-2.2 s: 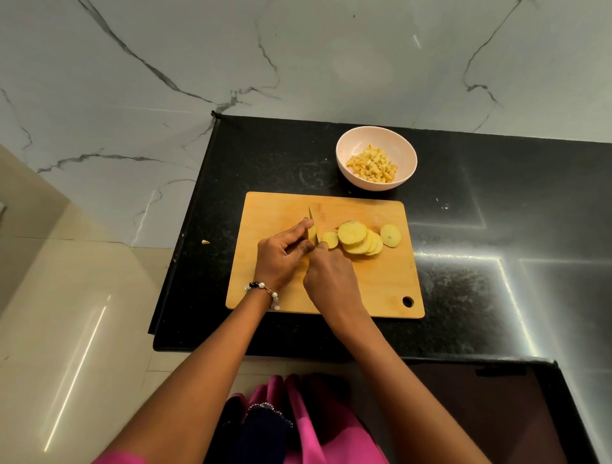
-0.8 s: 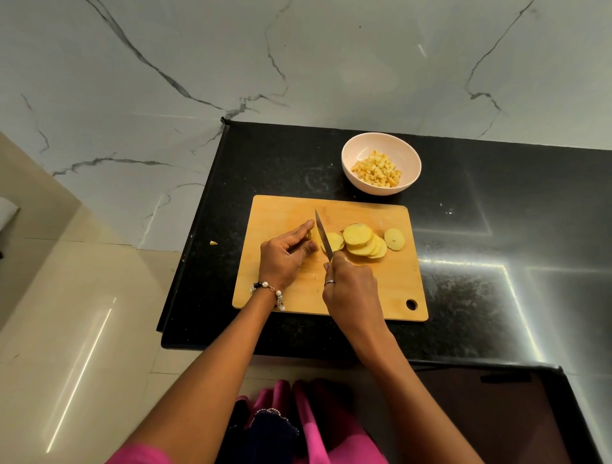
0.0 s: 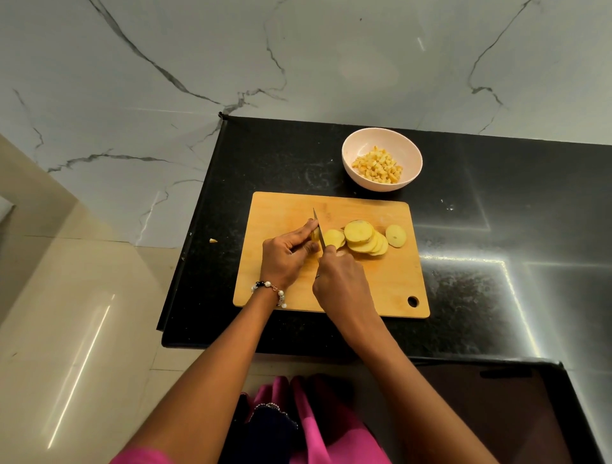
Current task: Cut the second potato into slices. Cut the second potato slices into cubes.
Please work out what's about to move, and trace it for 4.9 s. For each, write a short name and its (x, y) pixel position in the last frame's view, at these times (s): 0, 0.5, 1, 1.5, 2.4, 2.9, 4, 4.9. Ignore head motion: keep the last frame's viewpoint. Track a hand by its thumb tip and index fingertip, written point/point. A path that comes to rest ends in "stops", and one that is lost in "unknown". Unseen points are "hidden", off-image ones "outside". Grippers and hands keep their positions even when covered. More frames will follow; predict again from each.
small kitchen knife: (320, 236) (322, 239) (319, 235) (319, 252) (336, 248) (318, 249) (352, 249) (334, 247)
thick potato piece: (315, 234) (315, 234) (315, 234) (315, 235) (304, 239) (299, 249) (310, 240) (318, 237)
round potato slice: hidden hidden (323, 234) (332, 235) (332, 235) (332, 235) (336, 223) (351, 205)
stack of potato slices: (364, 237) (364, 237) (364, 237) (364, 237) (364, 237) (364, 237) (367, 233) (377, 221)
left hand: (314, 243)/(311, 221) (312, 243)/(313, 221) (313, 241)/(312, 221) (315, 241)/(312, 219) (292, 239)/(289, 221) (285, 235)/(293, 219) (318, 248)/(300, 217) (318, 242)/(321, 212)
right hand: (330, 255)/(326, 247) (331, 255)/(325, 251) (323, 253)/(318, 251) (326, 269)/(321, 259) (337, 272)/(342, 254) (321, 268)/(325, 250) (383, 272)/(376, 258) (337, 265)/(342, 255)

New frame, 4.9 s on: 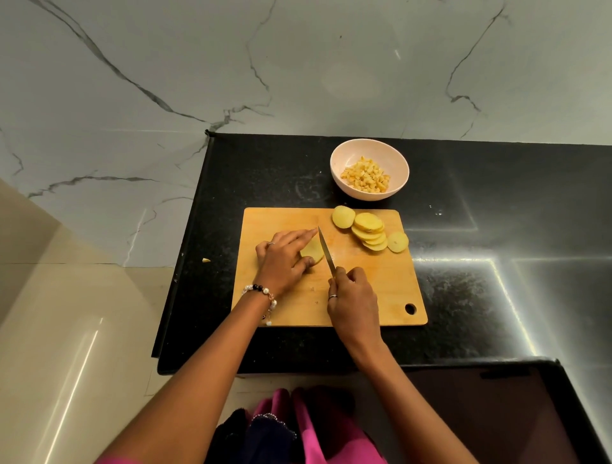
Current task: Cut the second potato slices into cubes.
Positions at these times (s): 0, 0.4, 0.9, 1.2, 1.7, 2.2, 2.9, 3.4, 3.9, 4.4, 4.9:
small kitchen knife: (329, 259) (326, 257) (326, 271) (327, 274) (329, 269) (327, 259) (322, 278) (320, 255) (313, 252) (318, 278) (313, 253)
left hand: (313, 255)/(314, 225) (315, 255)/(308, 219) (316, 256)/(309, 223) (315, 256)/(310, 224) (312, 258)/(323, 244) (311, 260)/(302, 217) (314, 257)/(295, 214) (309, 260)/(293, 215) (307, 257)/(291, 215) (309, 256)/(293, 214) (304, 254)/(285, 214)
right hand: (332, 278)/(337, 267) (332, 280)/(334, 267) (334, 313)/(334, 292) (339, 299)/(336, 279) (339, 294)/(336, 273) (332, 280)/(332, 273) (329, 311)/(329, 285) (326, 279)/(324, 269) (321, 269)/(316, 258) (328, 309)/(328, 286) (320, 277)/(318, 265)

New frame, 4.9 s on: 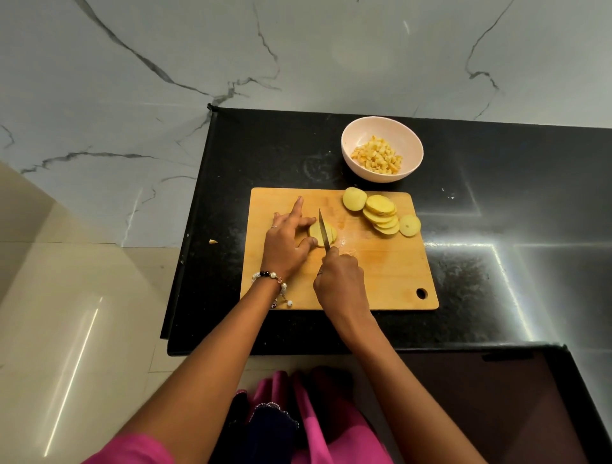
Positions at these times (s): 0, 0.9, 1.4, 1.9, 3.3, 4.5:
small kitchen knife: (325, 236) (329, 255) (319, 238) (324, 267) (341, 240) (334, 240)
left hand: (315, 237)/(295, 195) (315, 237)/(294, 197) (312, 233)/(287, 198) (312, 233)/(288, 197) (334, 238)/(328, 212) (329, 241)/(323, 219)
right hand: (332, 260)/(329, 248) (338, 281)/(336, 265) (330, 258)/(322, 249) (335, 294)/(330, 289) (346, 263)/(344, 258) (345, 264)/(343, 250)

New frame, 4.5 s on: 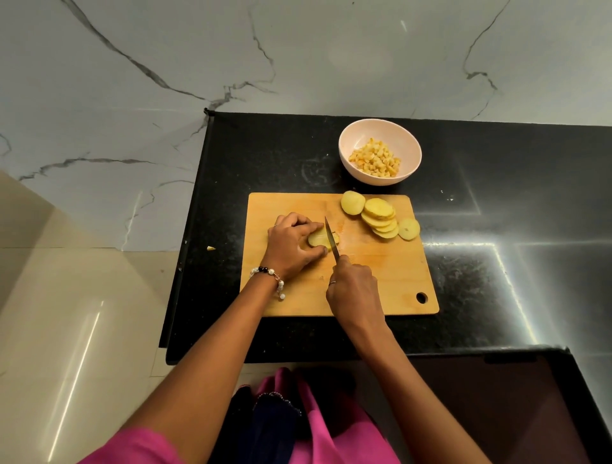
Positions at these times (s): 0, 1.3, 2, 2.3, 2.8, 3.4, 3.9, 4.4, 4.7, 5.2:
small kitchen knife: (333, 245) (359, 260) (332, 248) (332, 249) (334, 264) (349, 258) (327, 252) (327, 255) (352, 257) (325, 253)
left hand: (327, 246)/(321, 223) (331, 249)/(323, 226) (326, 250)/(314, 204) (325, 250)/(312, 204) (324, 249)/(313, 208) (324, 251)/(313, 222) (322, 247)/(312, 230) stops
right hand: (344, 270)/(342, 255) (363, 292)/(371, 266) (342, 280)/(342, 257) (342, 283)/(343, 257) (345, 295)/(346, 266) (352, 285)/(356, 264) (340, 280)/(337, 262) (337, 288)/(339, 262) (359, 290)/(365, 262) (333, 283)/(334, 260)

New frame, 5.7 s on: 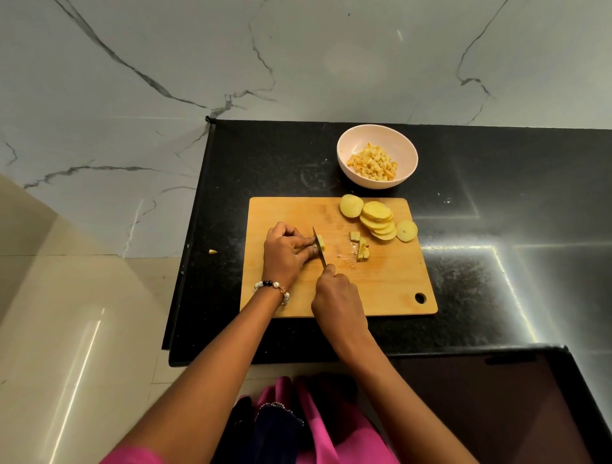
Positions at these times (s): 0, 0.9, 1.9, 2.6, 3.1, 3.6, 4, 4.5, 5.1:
small kitchen knife: (320, 253) (310, 258) (376, 246) (381, 236) (383, 235) (378, 231) (376, 228) (330, 250) (325, 257)
thick potato piece: (318, 244) (335, 246) (375, 255) stops
round potato slice: (351, 206) (351, 206) (351, 206) (351, 213) (354, 210) (351, 206) (329, 199) (310, 247) (311, 248)
left hand: (317, 247)/(310, 235) (283, 235)/(291, 222) (338, 227)/(335, 205) (358, 223)/(352, 198) (364, 225)/(357, 198) (363, 218)/(351, 197) (336, 198)/(334, 192) (288, 247)/(302, 226) (313, 253)/(306, 222)
right hand: (333, 278)/(329, 264) (322, 290)/(322, 264) (379, 273)/(383, 256) (381, 257)/(378, 252) (384, 254)/(377, 258) (380, 247)/(371, 249) (378, 247)/(370, 253) (334, 268)/(337, 255) (331, 281)/(331, 268)

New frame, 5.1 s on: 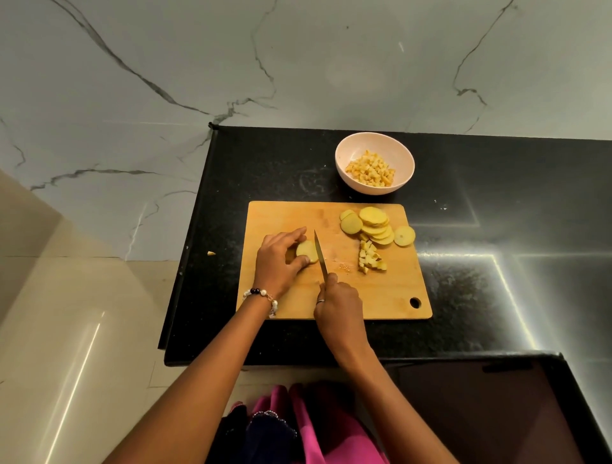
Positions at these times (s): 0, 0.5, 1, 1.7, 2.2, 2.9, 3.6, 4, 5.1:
small kitchen knife: (321, 260) (322, 275) (318, 262) (321, 273) (311, 253) (312, 259) (317, 284) (310, 258) (303, 257)
left hand: (309, 257)/(304, 226) (310, 257)/(305, 230) (309, 257)/(304, 228) (308, 257)/(302, 227) (304, 255)/(296, 222) (302, 257)/(290, 219) (303, 255)/(286, 219) (297, 253)/(281, 221) (296, 251)/(280, 220)
right hand: (326, 283)/(327, 271) (330, 308)/(330, 281) (330, 293)/(330, 269) (330, 306)/(331, 281) (322, 275)/(317, 261) (321, 289)/(322, 266) (328, 318)/(327, 290) (319, 286)/(316, 275) (316, 283)/(311, 274)

